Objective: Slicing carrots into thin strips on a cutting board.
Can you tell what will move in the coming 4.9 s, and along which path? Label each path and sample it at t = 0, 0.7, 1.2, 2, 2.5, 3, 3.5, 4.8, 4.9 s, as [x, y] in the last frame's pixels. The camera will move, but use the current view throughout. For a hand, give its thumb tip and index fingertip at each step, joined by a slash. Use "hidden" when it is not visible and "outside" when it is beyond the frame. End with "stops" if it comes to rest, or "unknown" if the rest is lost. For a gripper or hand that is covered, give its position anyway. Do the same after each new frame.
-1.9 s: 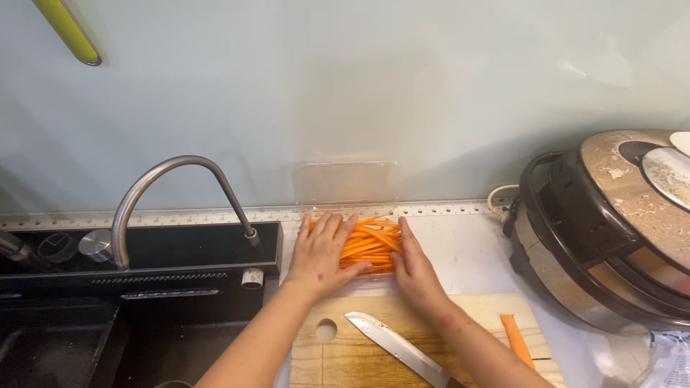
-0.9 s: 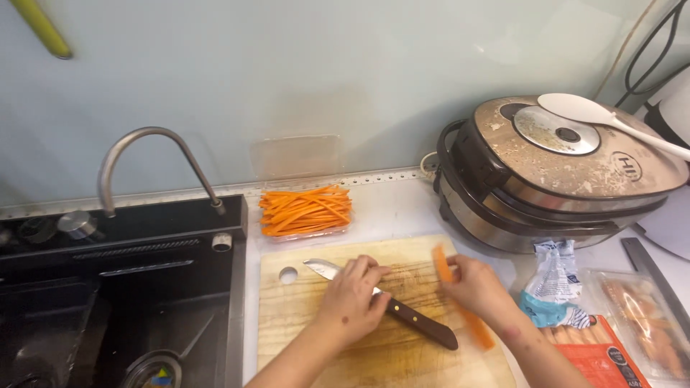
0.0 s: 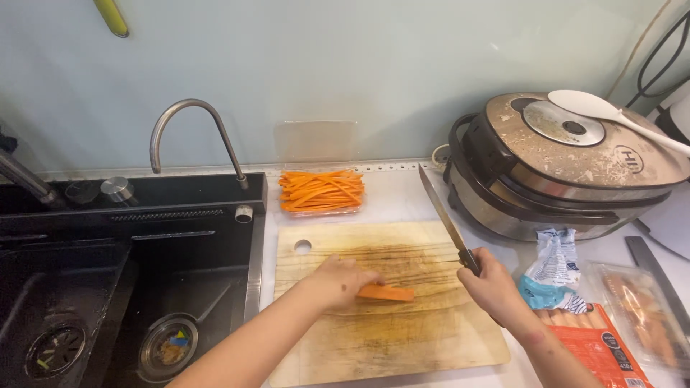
kitchen knife with dark wooden handle: [457, 241] [406, 270] [387, 266] [441, 320] [442, 296] [397, 268] [390, 263] [412, 273] [402, 268]
long carrot slice: [372, 291] [375, 273] stops
left hand: [356, 294]/[382, 283] [375, 281]/[361, 251] [375, 287]/[361, 252] [379, 284]/[361, 247] [378, 285]/[358, 245] stops
right hand: [462, 269]/[467, 262] [414, 296]/[409, 255] [399, 289]/[389, 253] [450, 335]/[421, 291] [439, 304]/[427, 272] [397, 273]/[386, 248] [394, 269]/[381, 242] [409, 281]/[398, 254] [403, 275]/[392, 249]

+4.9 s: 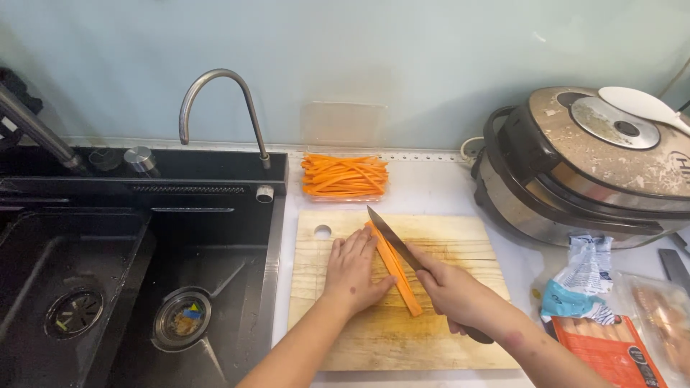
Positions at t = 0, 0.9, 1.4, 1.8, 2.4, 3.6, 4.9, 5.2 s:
kitchen knife with dark wooden handle: [417, 266] [474, 337] [508, 341] [418, 270] [410, 266] [531, 359] hidden hidden
left hand: [393, 280]/[373, 235] [390, 280]/[369, 234] [392, 281]/[370, 233] [391, 278]/[370, 235] [389, 278]/[370, 232] [385, 274]/[373, 226] [335, 189]/[331, 162] [341, 186]/[326, 150]
right hand: [421, 274]/[410, 246] [473, 336]/[448, 299] [506, 356]/[482, 315] [421, 276]/[408, 247] [417, 275]/[394, 241] [541, 366]/[507, 329] [363, 187]/[358, 162] [358, 185]/[378, 150]

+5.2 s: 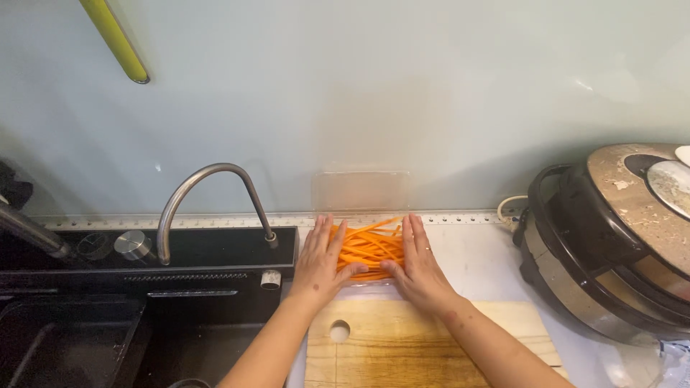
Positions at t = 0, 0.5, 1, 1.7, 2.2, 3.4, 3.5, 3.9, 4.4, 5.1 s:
left hand: [364, 265]/[343, 219] [370, 261]/[357, 225] [370, 255]/[358, 222] [325, 265]/[291, 226] [343, 283]/[335, 240] [349, 286]/[350, 230] [347, 283]/[349, 231] [348, 286]/[345, 231] [346, 258]/[293, 220] [329, 257]/[305, 232]
right hand: [384, 260]/[407, 216] [382, 256]/[391, 225] [403, 232]/[400, 216] [409, 239]/[412, 226] [409, 253]/[427, 233] [410, 266]/[430, 229] [410, 271]/[429, 231] [396, 268]/[411, 234] [405, 249]/[414, 233] [409, 256]/[411, 239]

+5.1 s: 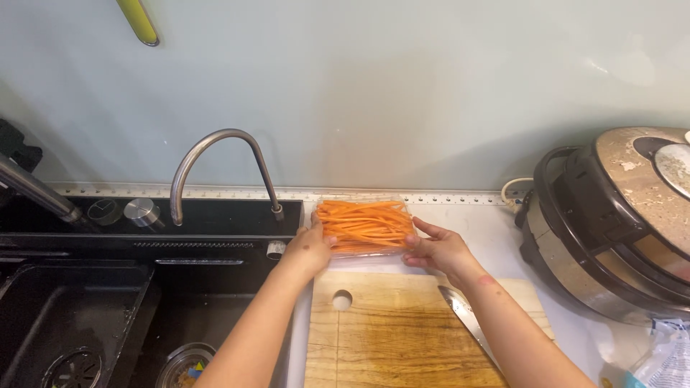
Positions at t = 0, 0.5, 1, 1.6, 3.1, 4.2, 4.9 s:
left hand: [331, 237]/[308, 213] [322, 242]/[315, 223] [321, 246]/[310, 229] [323, 246]/[311, 225] [327, 249]/[310, 224] [326, 248]/[308, 215] [322, 247]/[317, 216]

